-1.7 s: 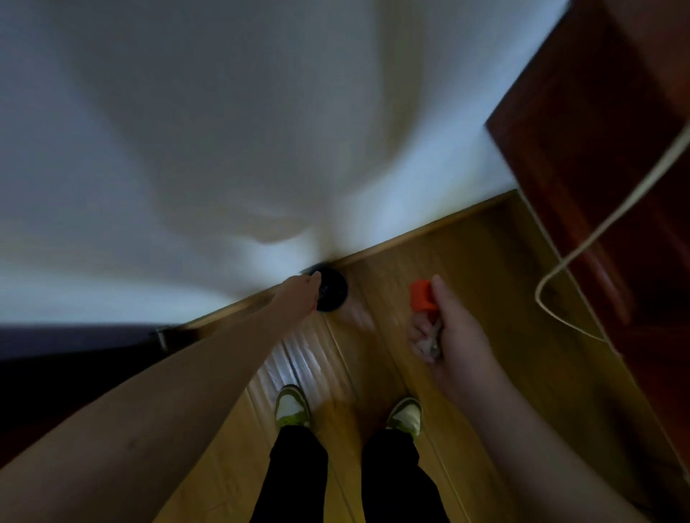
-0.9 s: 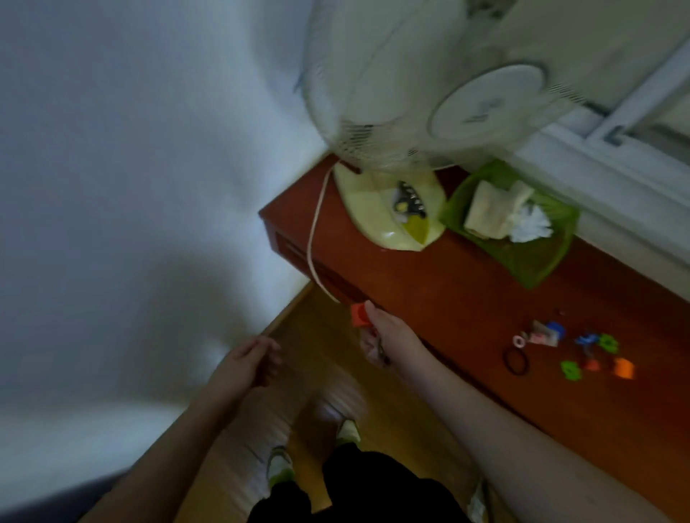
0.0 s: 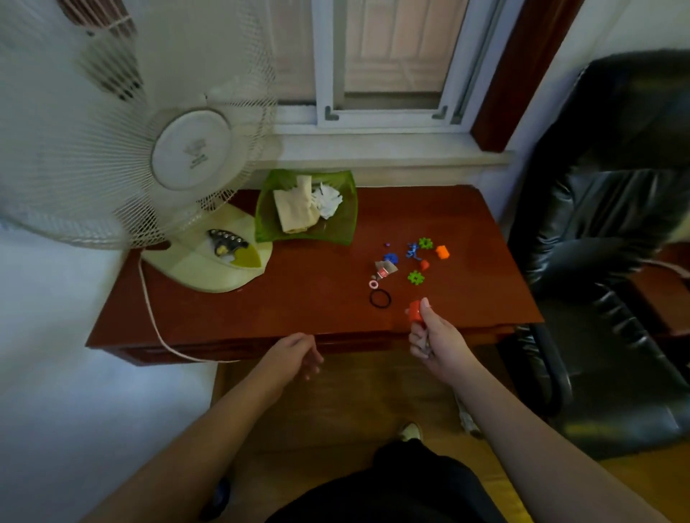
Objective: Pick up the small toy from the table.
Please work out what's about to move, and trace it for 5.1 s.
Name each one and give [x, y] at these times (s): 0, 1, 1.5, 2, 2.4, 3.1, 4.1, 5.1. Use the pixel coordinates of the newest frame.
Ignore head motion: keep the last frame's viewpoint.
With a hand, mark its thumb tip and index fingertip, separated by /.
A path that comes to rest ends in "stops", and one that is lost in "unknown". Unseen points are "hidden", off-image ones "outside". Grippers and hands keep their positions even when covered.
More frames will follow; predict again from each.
red toy block: [415, 311] [431, 279] [426, 273] [431, 275] [447, 266] [449, 259] [439, 264] [445, 268]
crumpled grayish packet: [426, 344] hidden hidden [435, 294] [455, 287] [466, 280] [458, 285] [459, 288]
black hair tie: [379, 298] [379, 298] [379, 298] [377, 273] [375, 254] hidden [378, 268] hidden
left hand: [312, 339]/[320, 354] [380, 294]/[370, 279] [380, 288]/[375, 281] [373, 285]/[369, 285] [378, 253]/[376, 254] [389, 277]/[385, 269] [372, 269]/[381, 259] [373, 272]/[371, 268]
right hand: [422, 300]/[409, 311] [432, 272]/[429, 283] [427, 267]/[430, 279] [431, 267]/[428, 280] [447, 259]/[445, 270] [448, 253]/[448, 264] [444, 257]/[430, 260] [446, 261]/[443, 269]

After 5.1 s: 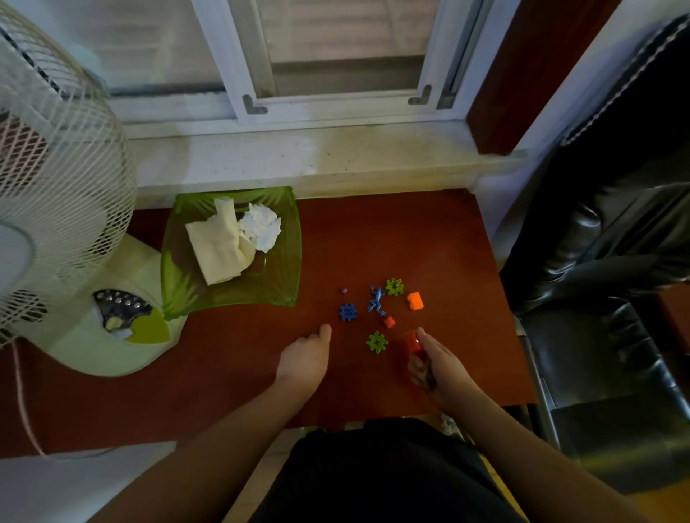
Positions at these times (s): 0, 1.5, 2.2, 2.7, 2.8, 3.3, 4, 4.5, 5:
red toy block: [413, 342] [435, 298] [437, 302] [433, 299] [434, 299] [436, 302] [471, 316] [483, 318] [485, 330]
crumpled grayish packet: [429, 375] [437, 318] [434, 319] [434, 321] [433, 321] [433, 322] [470, 339] [480, 341] [483, 351]
small purple bead: [343, 290] hidden hidden [437, 312] [440, 315] [437, 319] [475, 338] [486, 338] [488, 350]
left hand: [321, 338]/[322, 327] [417, 302]/[410, 299] [427, 308]/[426, 308] [449, 313]/[442, 305] [451, 316]/[445, 306] [416, 291]/[415, 292] [399, 284]/[397, 278] [395, 284]/[389, 283] [410, 271]/[403, 271]
right hand: [415, 332]/[410, 344] [436, 290]/[426, 301] [437, 297]/[426, 298] [433, 295]/[419, 293] [434, 295]/[418, 296] [436, 296]/[426, 296] [464, 303]/[464, 312] [475, 304]/[475, 313] [483, 320]/[475, 325]

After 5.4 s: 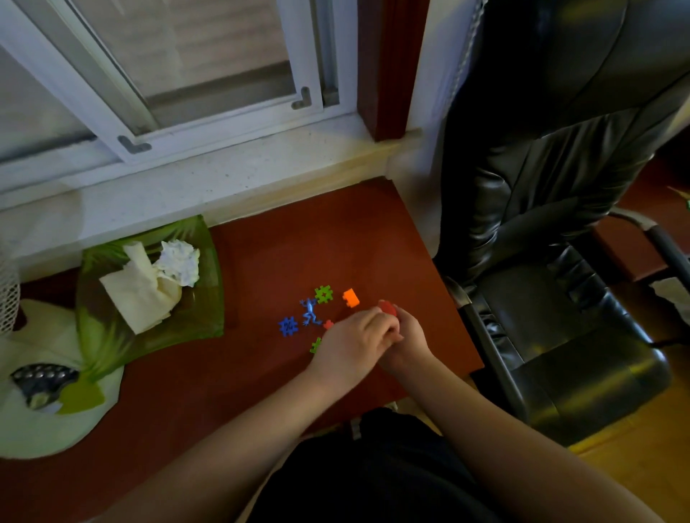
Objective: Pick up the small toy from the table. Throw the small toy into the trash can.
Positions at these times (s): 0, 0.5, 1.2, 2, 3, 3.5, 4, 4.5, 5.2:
red toy block: [387, 308] [373, 316] [414, 352] outside outside outside outside outside outside
crumpled grayish packet: [396, 335] [369, 337] hidden hidden outside outside outside outside outside
black hair tie: hidden hidden [314, 332] [632, 522] outside outside outside outside hidden
triangular packet with red label: hidden hidden [315, 326] [610, 504] outside outside outside outside outside
left hand: [400, 335]/[391, 332] [361, 325]/[361, 320] [321, 298]/[330, 313] [636, 497]/[646, 514] outside outside outside outside outside
right hand: [391, 305]/[379, 310] [374, 310]/[357, 311] [414, 342]/[402, 347] outside outside outside outside outside outside

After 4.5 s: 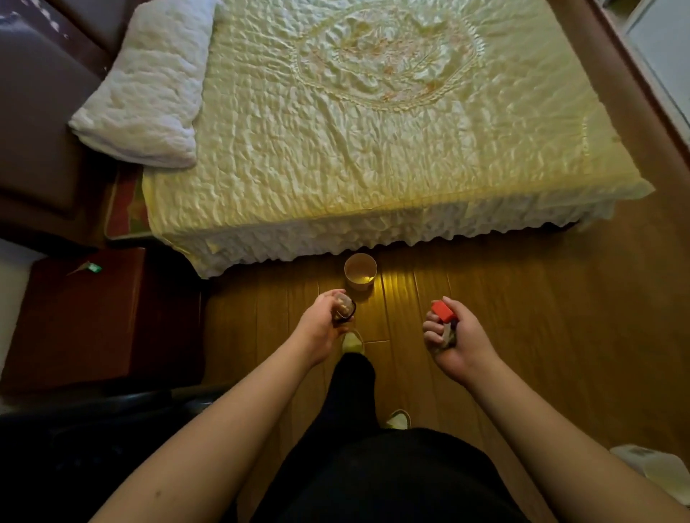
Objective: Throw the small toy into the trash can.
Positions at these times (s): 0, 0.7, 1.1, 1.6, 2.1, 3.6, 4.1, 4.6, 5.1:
red toy block: [443, 312] [440, 245] [434, 254] [423, 262] [425, 247] outside outside outside outside
crumpled grayish packet: [446, 334] [439, 246] [430, 253] [419, 261] [422, 248] outside outside outside outside
black hair tie: [344, 311] hidden hidden [363, 277] stops
triangular packet with red label: [343, 304] [358, 251] [353, 268] [368, 252] [368, 252] hidden hidden hidden hidden
small purple bead: hidden [443, 240] [433, 248] [422, 256] [427, 243] hidden hidden hidden hidden
left hand: [339, 304]/[348, 295] [358, 253]/[359, 247] [355, 268]/[351, 269] [350, 265]/[353, 268] [347, 257]/[354, 261] outside outside outside outside
right hand: [442, 299]/[428, 307] [435, 224]/[428, 231] [428, 232]/[427, 243] [420, 240]/[418, 254] [422, 229]/[416, 233] outside outside outside outside

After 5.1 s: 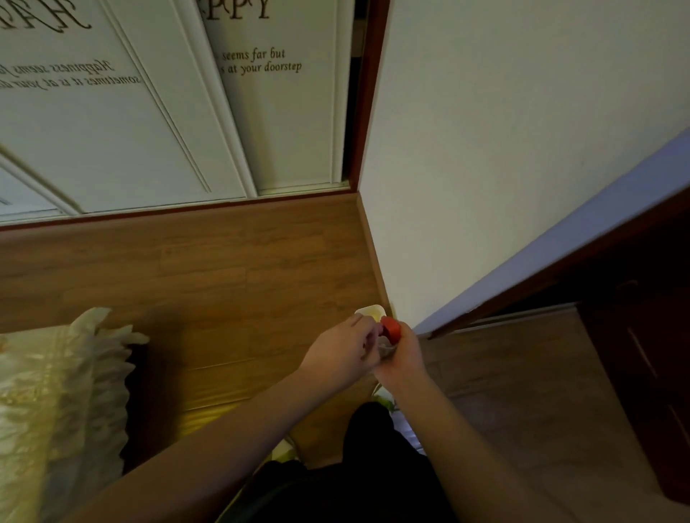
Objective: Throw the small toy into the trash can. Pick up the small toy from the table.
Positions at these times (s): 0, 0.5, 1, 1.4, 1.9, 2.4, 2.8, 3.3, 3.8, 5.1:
red toy block: [391, 328] [405, 307] [382, 332] [374, 330] [359, 322] [359, 322] [359, 322] hidden hidden hidden
crumpled grayish packet: [385, 346] [371, 295] [331, 317] [322, 342] [327, 345] [287, 362] [246, 380] [175, 517] outside hidden
left hand: [382, 341]/[377, 339] [363, 290]/[364, 291] [327, 310]/[329, 313] [317, 336]/[324, 335] [322, 335]/[328, 340] [308, 342]/[312, 355] [238, 377]/[246, 372] [177, 518]/[162, 511] outside outside
right hand: [383, 321]/[373, 323] [402, 297]/[395, 301] [377, 323]/[377, 325] [369, 323]/[372, 323] [370, 326]/[373, 324] [373, 319]/[378, 325] [326, 328]/[322, 332] [211, 403]/[208, 407] outside outside

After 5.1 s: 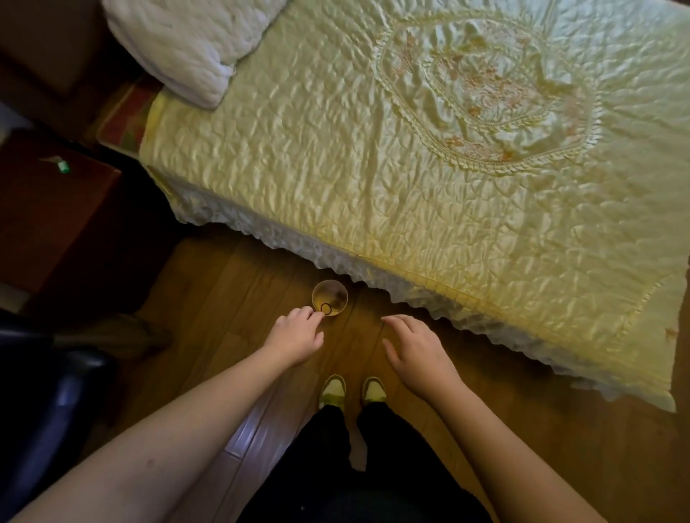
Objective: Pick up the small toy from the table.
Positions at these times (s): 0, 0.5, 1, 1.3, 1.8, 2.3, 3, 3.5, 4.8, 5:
left hand: [323, 329]/[322, 310] [269, 416]/[250, 377] outside outside outside outside outside outside outside outside
right hand: [382, 337]/[382, 312] [320, 374]/[319, 345] outside outside outside outside outside outside outside outside

